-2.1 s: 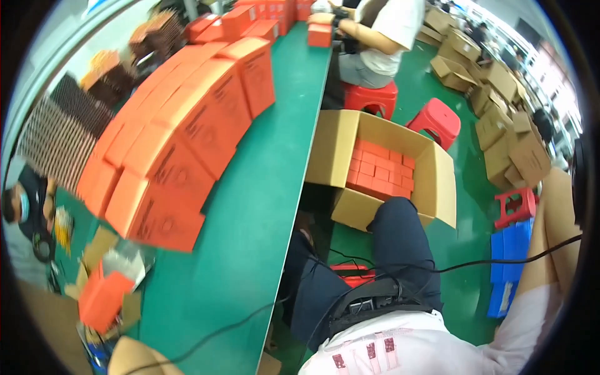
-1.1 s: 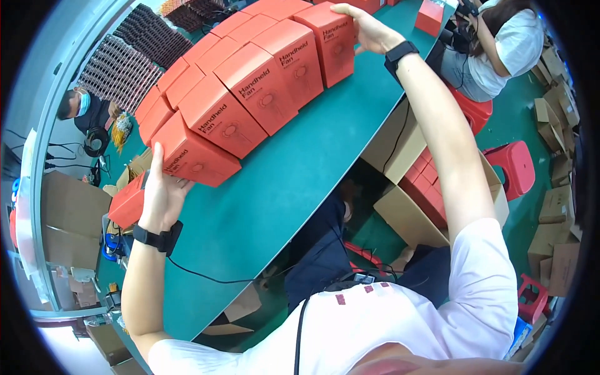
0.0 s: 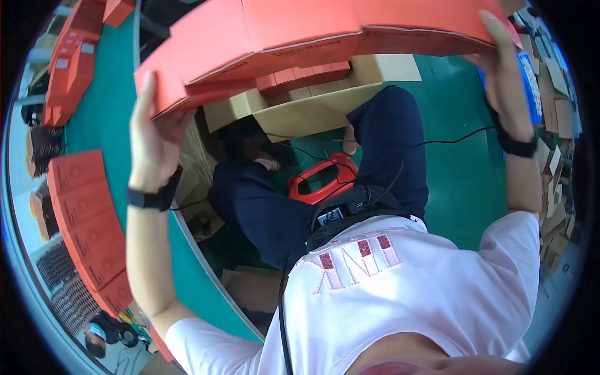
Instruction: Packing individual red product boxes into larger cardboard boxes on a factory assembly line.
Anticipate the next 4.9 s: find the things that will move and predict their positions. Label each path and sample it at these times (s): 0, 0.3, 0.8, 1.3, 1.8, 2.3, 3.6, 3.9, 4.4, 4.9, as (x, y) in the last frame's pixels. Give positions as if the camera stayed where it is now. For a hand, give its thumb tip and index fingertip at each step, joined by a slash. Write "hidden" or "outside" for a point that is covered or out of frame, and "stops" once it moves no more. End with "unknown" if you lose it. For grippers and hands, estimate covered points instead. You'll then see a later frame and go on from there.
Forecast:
row of red product boxes: (309, 39) (302, 46) (319, 68) (318, 94) (321, 100) (312, 105) (317, 108) (317, 106) (319, 108) (291, 97)
left hand: (149, 77)/(170, 70) (208, 60)/(219, 64) (241, 59)/(244, 72) (269, 94)/(262, 102) (270, 92)/(258, 112) (270, 108)/(269, 115) (296, 110)/(300, 116) (264, 111)/(268, 122) (266, 110)/(267, 117) (251, 73)/(252, 66)
right hand: (496, 19)/(468, 3) (402, 24)/(393, 25) (395, 57)/(388, 61) (377, 71)/(372, 78) (366, 70)/(374, 86) (359, 77)/(361, 89) (370, 92)/(347, 97) (373, 88)/(360, 91) (367, 89)/(353, 94) (336, 54)/(334, 56)

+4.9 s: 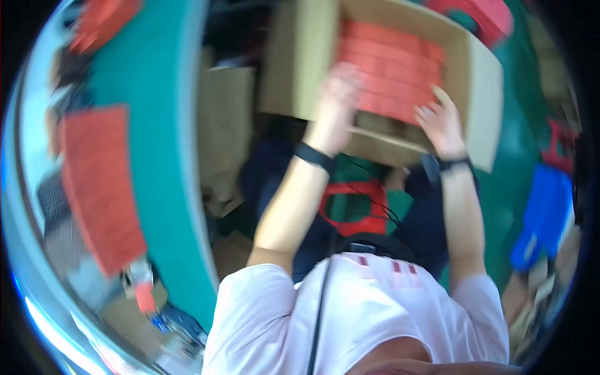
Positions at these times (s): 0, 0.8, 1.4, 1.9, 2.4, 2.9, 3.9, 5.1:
red product box: (119, 253) (119, 253) (110, 254) (130, 263) (301, 74) (324, 44) (343, 52) (343, 52)
red product box: (103, 217) (103, 217) (102, 235) (175, 244) (342, 80) (356, 54) (366, 59) (366, 59)
red product box: (90, 176) (90, 176) (101, 198) (370, 135) (379, 89) (383, 70) (388, 73) (326, 105)
red product box: (85, 133) (85, 133) (103, 149) (507, 186) (433, 108) (420, 85) (414, 81) (359, 100)
red product box: hidden (84, 123) (111, 108) (562, 237) (473, 130) (450, 105) hidden (382, 125)
left hand: (365, 77)/(365, 66) (94, 277)/(116, 251) (91, 259)/(101, 240) (117, 104)/(151, 77) (294, 46)/(301, 56) (328, 28)/(325, 38) (376, 87)/(400, 56) (312, 109)/(326, 89)
right hand: (446, 94)/(440, 89) (52, 114)/(72, 79) (49, 119)/(84, 83) unknown

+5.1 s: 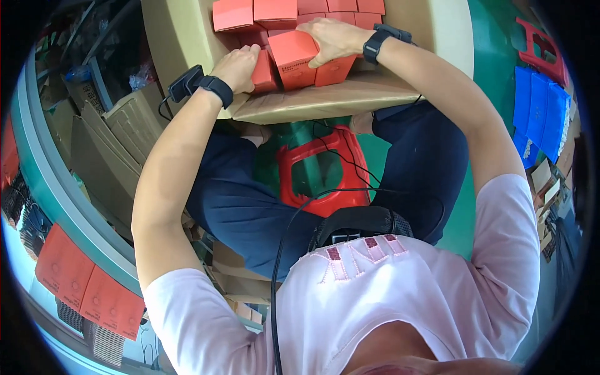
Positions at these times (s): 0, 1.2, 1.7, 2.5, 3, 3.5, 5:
red product box: (262, 71) (263, 83) (253, 91) (258, 85) (232, 94) (228, 100) (316, 81)
red product box: (293, 58) (307, 77) (289, 78) (286, 74) (273, 78) stops
red product box: (336, 68) (367, 66) (367, 66) (367, 66) (354, 74) (340, 75) hidden
left hand: (247, 85)/(254, 56) (244, 92)/(253, 70) (239, 131)/(219, 82) (263, 149)/(168, 100) (234, 150)/(161, 106) (231, 153)/(163, 114) (306, 101)/(302, 52)
right hand: (314, 64)/(301, 31) (315, 83)/(315, 57) (290, 74)/(299, 67) (294, 81)/(289, 79) (379, 84)/(383, 68) (350, 76)/(360, 82) (336, 69)/(339, 64)

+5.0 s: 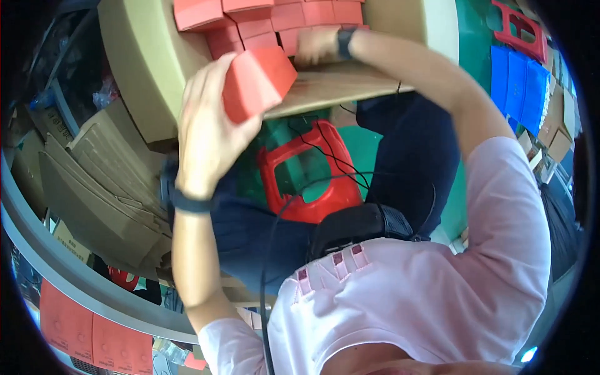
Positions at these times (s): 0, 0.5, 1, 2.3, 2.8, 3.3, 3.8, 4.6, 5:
red product box: (198, 13) (198, 13) (198, 13) (198, 13) (198, 13) (198, 13) (198, 13) (198, 2) (304, 13)
red product box: (248, 7) (248, 7) (248, 7) outside (343, 35) (340, 41) (336, 57) (323, 56) (323, 56)
red product box: (258, 82) (306, 31) (301, 33) (288, 61) stops
red product box: hidden (240, 65) hidden (253, 70) stops
left hand: (254, 104)/(238, 51) (269, 34)/(252, 9) (268, 39)/(269, 32) (262, 145)/(251, 114) (254, 161)/(242, 128) (261, 157)/(250, 126) (272, 157)/(261, 124) (178, 13)/outside (297, 28)/outside
right hand: (300, 58)/(303, 52) (327, 38)/(300, 1) (334, 37)/outside (235, 2)/outside (374, 34)/outside (361, 50)/(339, 15) (351, 63)/(348, 26) (360, 68)/(358, 63) (353, 35)/(356, 39)

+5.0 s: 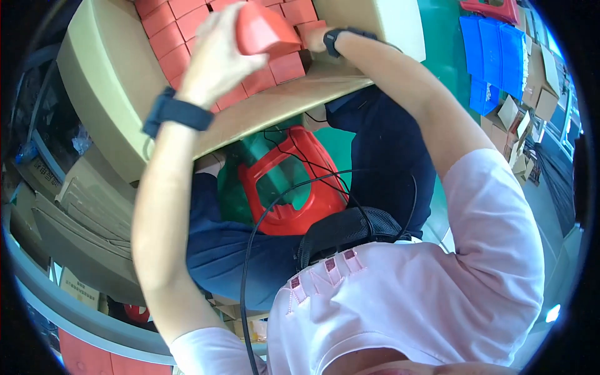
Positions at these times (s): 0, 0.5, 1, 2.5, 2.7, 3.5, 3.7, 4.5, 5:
red product box: (264, 31) (322, 36) (324, 35) (327, 54) (328, 57) (325, 60) hidden hidden hidden
red product box: (287, 67) (293, 64) (298, 61) hidden hidden hidden hidden hidden hidden
left hand: (260, 49)/(242, 0) (323, 54)/(306, 13) (293, 77)/(300, 62) (300, 61)/(301, 50) (306, 55)/(307, 52) (303, 48)/(301, 48) (326, 64)/(313, 45) outside outside/(140, 365)
right hand: (314, 41)/(317, 43) (340, 50)/(309, 0) (355, 24)/(319, 5) (335, 42)/(339, 41) (332, 46)/(332, 43) (331, 45)/(331, 43) (324, 59)/(324, 53) unknown

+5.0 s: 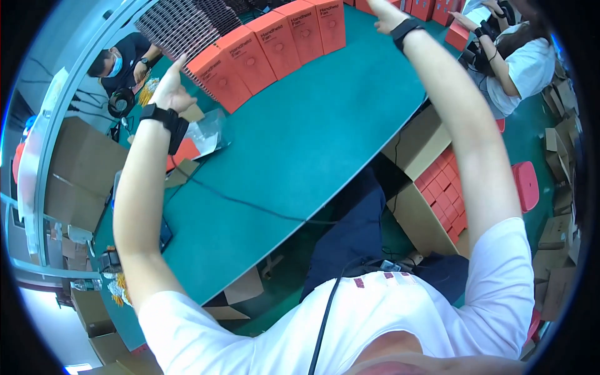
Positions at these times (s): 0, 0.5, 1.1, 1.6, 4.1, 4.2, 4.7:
row of red product boxes: (275, 45) (282, 39) (512, 142) (487, 166) (478, 187) stops
left hand: (181, 52)/(181, 73) (179, 77)/(191, 84) (464, 66)/(465, 59) (465, 128)/(457, 127) unknown
right hand: outside (302, 8)/(312, 18) (555, 203)/(550, 196) (506, 199)/(503, 200) unknown

